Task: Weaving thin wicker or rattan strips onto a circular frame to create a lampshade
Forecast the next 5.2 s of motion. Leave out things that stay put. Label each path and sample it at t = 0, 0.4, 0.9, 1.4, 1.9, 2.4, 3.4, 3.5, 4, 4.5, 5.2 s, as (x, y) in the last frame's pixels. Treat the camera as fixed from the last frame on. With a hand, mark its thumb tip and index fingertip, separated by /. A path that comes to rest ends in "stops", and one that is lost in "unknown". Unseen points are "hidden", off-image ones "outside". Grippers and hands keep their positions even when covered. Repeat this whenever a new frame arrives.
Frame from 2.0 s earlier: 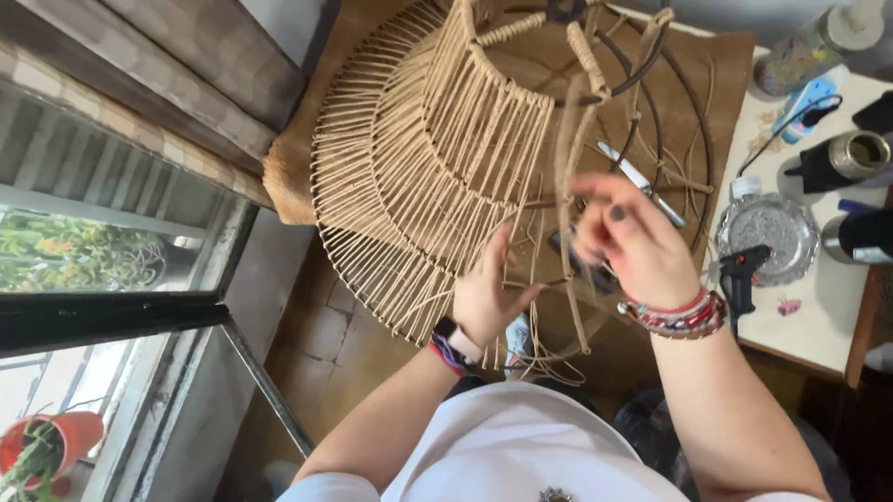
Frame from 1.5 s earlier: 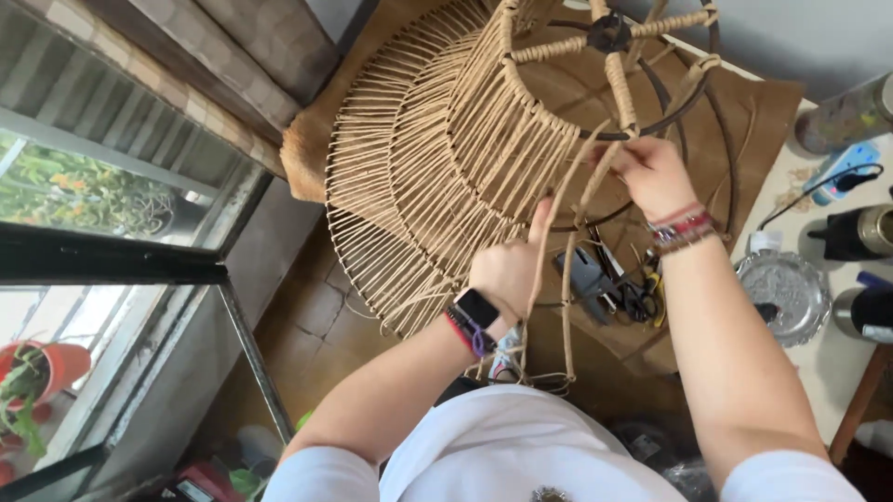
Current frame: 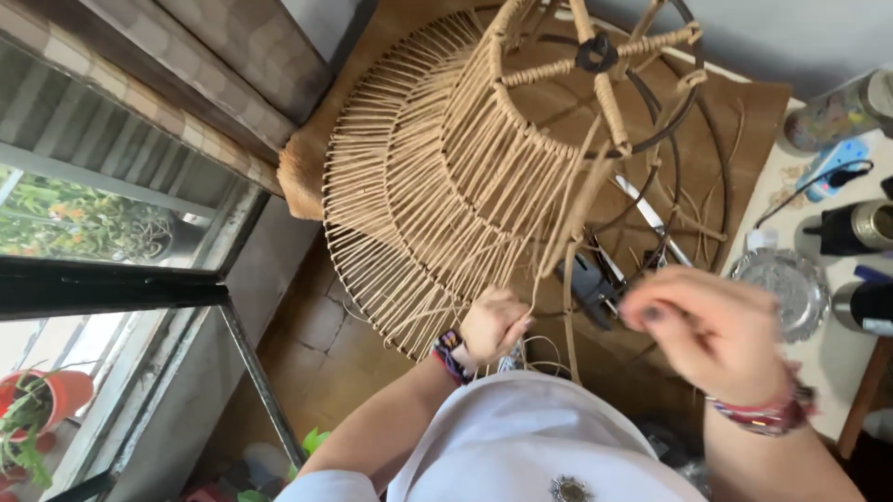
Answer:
long tan wicker strand: (547, 251) (547, 328) (509, 317) (535, 281) (591, 254) (569, 267) (530, 242) (531, 244) (541, 243) (540, 269) (498, 351)
black binder clip: hidden (642, 261) (642, 261) (642, 261) (642, 261) (647, 256) (652, 251) (650, 256) (676, 199) (554, 151) hidden
left hand: (531, 321)/(520, 329) (505, 319)/(509, 325) (460, 287)/(456, 263) (475, 287)/(494, 269) (508, 288)/(518, 257) (515, 286)/(521, 252) (530, 298)/(525, 256) (527, 297)/(524, 259) (519, 302)/(516, 256) (519, 296)/(518, 254) (475, 342)/(489, 336)
right hand: (655, 292)/(632, 298) (565, 284)/(553, 288) (531, 308)/(519, 298) (532, 260)/(526, 240) (549, 241)/(562, 199) (582, 265)/(574, 251) (655, 251)/(661, 245) (655, 254)/(659, 251) (692, 209)/(696, 206) (563, 140)/(588, 146) (520, 384)/(522, 361)

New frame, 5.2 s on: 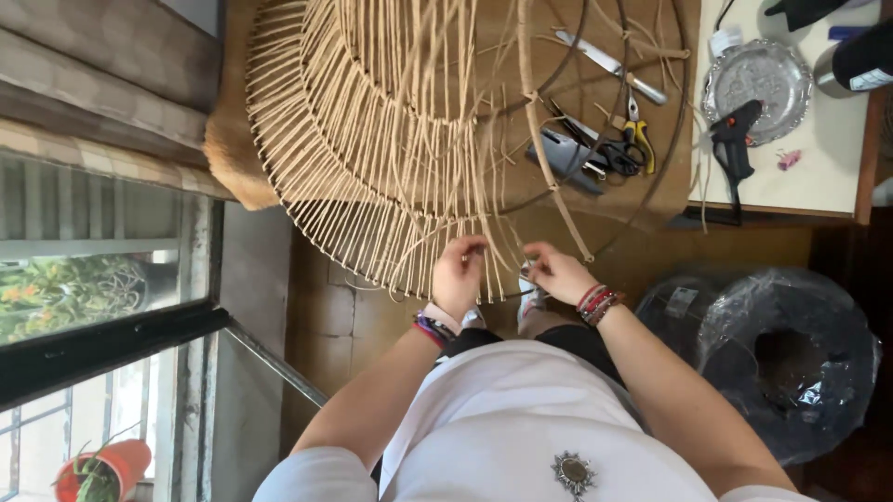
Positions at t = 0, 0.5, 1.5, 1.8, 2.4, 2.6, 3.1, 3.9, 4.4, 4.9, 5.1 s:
long tan wicker strand: (500, 251) (577, 276) (545, 332) (630, 372) (605, 325) (582, 291) (539, 177) (623, 206) (569, 221) (544, 232) (575, 187)
left hand: (472, 250)/(483, 238) (497, 237)/(498, 225) (485, 349)/(492, 344) (409, 337)/(411, 329) (401, 319)/(405, 320) (445, 316)/(441, 316) (535, 152)/(543, 140) (530, 229)/(534, 214) (594, 259)/(595, 276) (535, 178)/(558, 162) (551, 307)/(556, 309)
right hand: (532, 275)/(527, 252) (608, 254)/(597, 256) (550, 347)/(545, 347) (620, 345)/(614, 341) (624, 334)/(610, 333) (602, 312)/(597, 294) (568, 218)/(564, 217) (648, 130)/(634, 163) (579, 117)/(532, 141) (555, 270)/(560, 280) (590, 196)/(559, 204)

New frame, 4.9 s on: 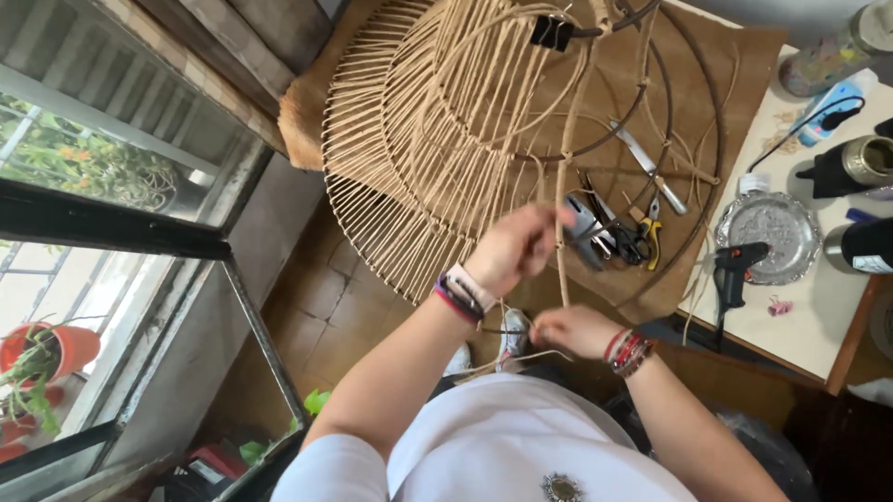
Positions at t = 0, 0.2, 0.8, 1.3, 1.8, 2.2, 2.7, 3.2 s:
long tan wicker strand: (536, 279) (577, 253) (529, 323) (527, 321) (518, 238) (541, 193) (536, 183) (545, 179)
left hand: (544, 228)/(569, 222) (519, 354)/(522, 357) (526, 344)/(551, 324) (532, 349)/(562, 332) (519, 284)/(525, 281) (468, 63)/(460, 25) (546, 96)/(561, 87) (538, 269)/(543, 265)
right hand: (534, 318)/(535, 329) (587, 262)/(558, 260) (550, 371)/(546, 374) (553, 376)/(551, 379) (552, 329)/(544, 323) (534, 250)/(538, 235) (529, 206)/(524, 209) (545, 186)/(533, 178)

